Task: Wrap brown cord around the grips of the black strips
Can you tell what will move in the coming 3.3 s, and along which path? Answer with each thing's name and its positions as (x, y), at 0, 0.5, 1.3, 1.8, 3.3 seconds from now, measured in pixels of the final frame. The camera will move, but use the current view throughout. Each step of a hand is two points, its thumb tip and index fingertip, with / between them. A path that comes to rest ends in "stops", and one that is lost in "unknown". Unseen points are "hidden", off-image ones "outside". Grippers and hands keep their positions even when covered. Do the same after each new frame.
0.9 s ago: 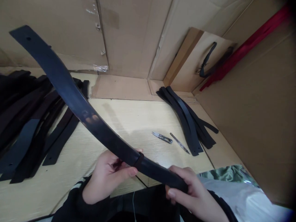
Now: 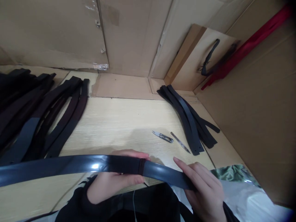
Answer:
curved black strip: (118, 164) (116, 168) (118, 186) (118, 194) (134, 137)
brown cord: (141, 166) (140, 171) (141, 182) (139, 189) (151, 147)
left hand: (146, 179)/(148, 156) (144, 186)/(150, 161) (138, 172)/(147, 172) (139, 176)/(148, 180) (145, 157)/(148, 160)
right hand: (185, 174)/(174, 160) (173, 193)/(171, 170) (182, 207)/(174, 181) (178, 207)/(171, 187) (176, 168)/(183, 161)

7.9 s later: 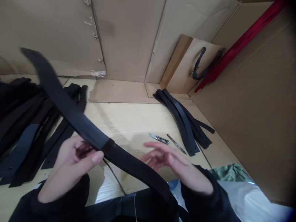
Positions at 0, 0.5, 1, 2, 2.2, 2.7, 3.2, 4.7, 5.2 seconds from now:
curved black strip: hidden (112, 129) (100, 145) (101, 133) (91, 146) (93, 153) (98, 147) (93, 164) (89, 164)
brown cord: hidden (123, 148) (118, 153) (117, 148) (110, 150) (108, 162) (114, 159) (107, 174) (102, 177)
right hand: (165, 153)/(148, 145) (135, 167)/(125, 162) (129, 173)/(132, 169) (140, 166)/(130, 168) (136, 172)/(135, 164) (137, 174)/(134, 171) (138, 167)/(130, 181) (128, 178)/(126, 202) (130, 179)/(124, 208)

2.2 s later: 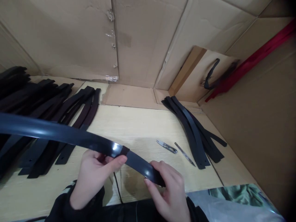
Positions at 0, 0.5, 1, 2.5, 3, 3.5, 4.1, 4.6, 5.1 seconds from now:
curved black strip: (106, 147) (108, 154) (113, 148) (108, 165) (104, 165) (102, 164) (103, 163) (111, 160) (111, 158)
brown cord: (124, 153) (123, 165) (128, 162) (123, 177) (118, 179) (114, 181) (115, 179) (122, 174) (121, 171)
left hand: (125, 155)/(117, 162) (128, 164)/(126, 155) (126, 160)/(129, 157) (117, 173)/(122, 171) (110, 171)/(115, 170) (102, 163)/(108, 171) (99, 161)/(110, 166) (103, 155)/(115, 160) (109, 156)/(115, 158)
right hand: (147, 179)/(146, 170) (148, 181)/(144, 177) (150, 174)/(140, 187) (140, 184)/(135, 209) (141, 185)/(133, 215) (139, 194)/outside (141, 192)/(134, 221) (144, 193)/(133, 199) (146, 189)/(137, 211)

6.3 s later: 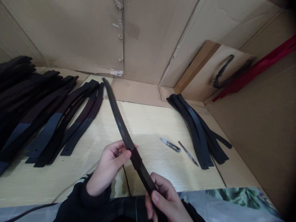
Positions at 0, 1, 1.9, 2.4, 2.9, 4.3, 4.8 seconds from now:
curved black strip: (131, 148) (122, 155) (123, 160) (123, 159) (123, 159) (129, 160) (128, 153)
brown cord: (136, 160) (132, 168) (135, 169) (135, 167) (135, 167) (142, 166) (143, 158)
left hand: (134, 149)/(135, 149) (134, 155)/(134, 156) (135, 157)/(133, 158) (125, 156)/(133, 157) (123, 151)/(132, 153) (132, 156)/(137, 156) (126, 151)/(130, 146)
right hand: (150, 191)/(148, 196) (150, 190)/(146, 176) (146, 184)/(151, 185) (150, 179)/(146, 175) (149, 178)/(152, 179) (160, 175)/(159, 167) (163, 174)/(164, 167)

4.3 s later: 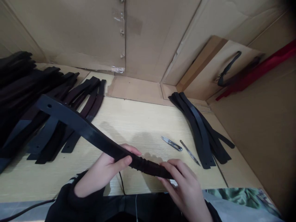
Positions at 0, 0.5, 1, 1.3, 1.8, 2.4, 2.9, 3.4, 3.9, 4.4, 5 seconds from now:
curved black strip: (129, 159) (129, 152) (122, 150) (124, 158) (123, 157) (122, 166) (123, 163) (126, 153) (120, 169) (133, 155) (120, 165)
brown cord: (143, 165) (144, 157) (139, 155) (138, 163) (140, 162) (137, 176) (136, 173) (139, 159) (134, 176) (141, 158) (132, 171)
left hand: (133, 155)/(138, 155) (127, 150)/(131, 144) (110, 146)/(118, 133) (103, 139)/(114, 146) (108, 144)/(120, 151) (104, 151)/(116, 151) (106, 141)/(120, 143) (112, 141)/(110, 156) (93, 156)/(115, 148) (108, 143)/(116, 150) (95, 151)/(111, 151)
right hand: (162, 175)/(160, 166) (164, 173)/(166, 166) (198, 183)/(194, 173) (199, 184)/(198, 176) (202, 183)/(207, 182) (187, 185)/(167, 186) (182, 201)/(179, 196) (188, 200)/(189, 181) (187, 187)/(178, 179) unknown

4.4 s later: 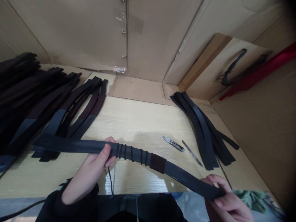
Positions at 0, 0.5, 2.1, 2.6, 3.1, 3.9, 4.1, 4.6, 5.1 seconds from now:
curved black strip: (134, 155) (121, 164) (118, 173) (128, 170) (128, 165) (126, 164) (124, 164) (125, 159) (130, 157)
brown cord: (142, 158) (133, 170) (125, 177) (132, 173) (136, 175) (137, 176) (135, 175) (137, 173) (140, 169)
left hand: (109, 142)/(117, 150) (97, 149)/(113, 150) (70, 149)/(104, 144) (104, 146)/(119, 147) (129, 152)/(144, 164) (136, 172)/(134, 173) (137, 177)/(134, 168) (136, 173)/(141, 159) (136, 165)/(144, 157)

